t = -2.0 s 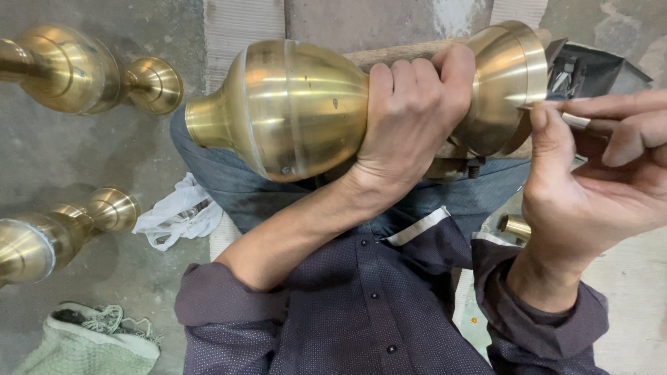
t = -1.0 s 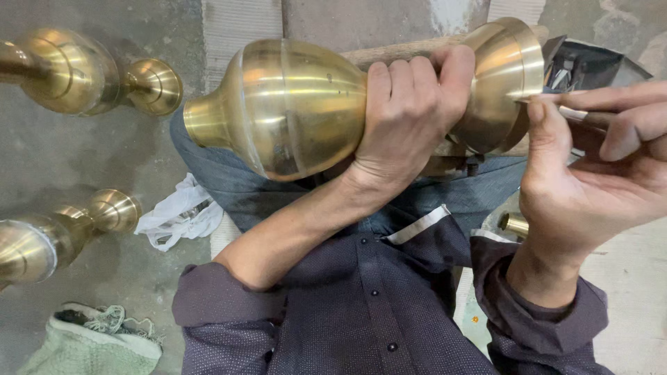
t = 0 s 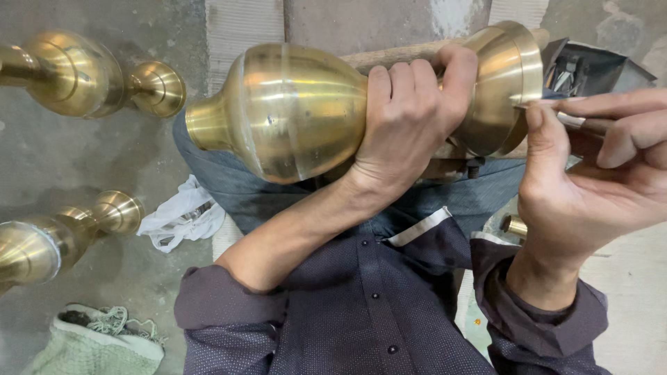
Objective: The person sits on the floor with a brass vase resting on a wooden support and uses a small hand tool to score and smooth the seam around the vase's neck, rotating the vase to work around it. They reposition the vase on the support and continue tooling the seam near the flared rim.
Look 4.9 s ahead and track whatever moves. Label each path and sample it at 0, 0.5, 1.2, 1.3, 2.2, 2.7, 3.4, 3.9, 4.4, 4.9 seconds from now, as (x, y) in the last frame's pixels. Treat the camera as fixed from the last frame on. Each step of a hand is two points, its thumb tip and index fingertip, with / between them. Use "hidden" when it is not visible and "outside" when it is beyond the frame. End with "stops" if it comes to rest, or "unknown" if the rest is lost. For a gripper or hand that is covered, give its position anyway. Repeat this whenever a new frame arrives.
left hand: (432, 53)/(431, 54) (432, 66)/(431, 66) (431, 55)/(426, 71) (427, 57)/(426, 71) (433, 56)/(426, 68) (426, 67)/(425, 72) (424, 59)/(423, 75) (429, 63)/(427, 73) (424, 55)/(423, 84) (427, 71)/(428, 76)

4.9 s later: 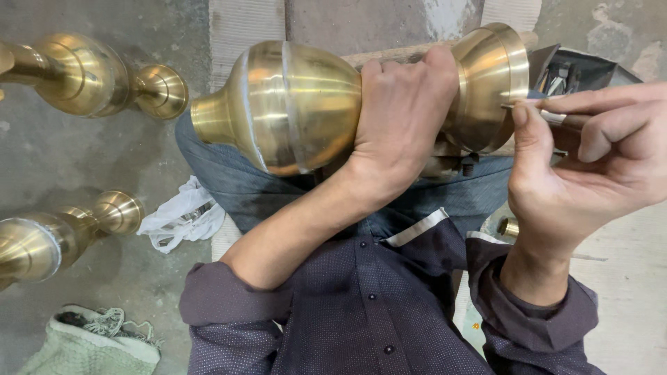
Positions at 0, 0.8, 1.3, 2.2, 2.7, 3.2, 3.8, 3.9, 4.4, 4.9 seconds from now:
left hand: (423, 73)/(424, 77) (421, 61)/(420, 76) (425, 58)/(423, 66) (421, 61)/(421, 80) (428, 67)/(427, 59) (422, 56)/(420, 81) (425, 76)/(424, 79) (429, 66)/(424, 67) (422, 59)/(418, 77) (427, 76)/(424, 80)

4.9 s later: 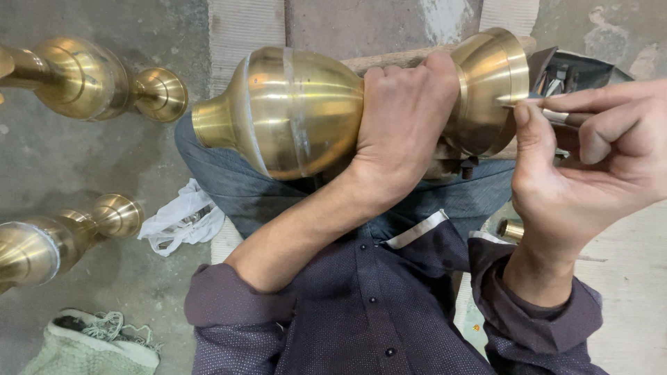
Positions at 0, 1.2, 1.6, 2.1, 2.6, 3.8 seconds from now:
small pointed hand tool: (566, 119) (565, 121) (563, 120) (547, 189) (516, 190) (577, 134)
left hand: (427, 79)/(424, 83) (422, 76)/(421, 85) (422, 80)/(421, 85) (421, 77)/(421, 72) outside/(561, 337) (265, 162)/(163, 107)
right hand: (530, 122)/(569, 150) (531, 123)/(568, 151) (525, 109)/(563, 149) (509, 177)/(544, 203) (481, 186)/(515, 204) (525, 118)/(561, 144)

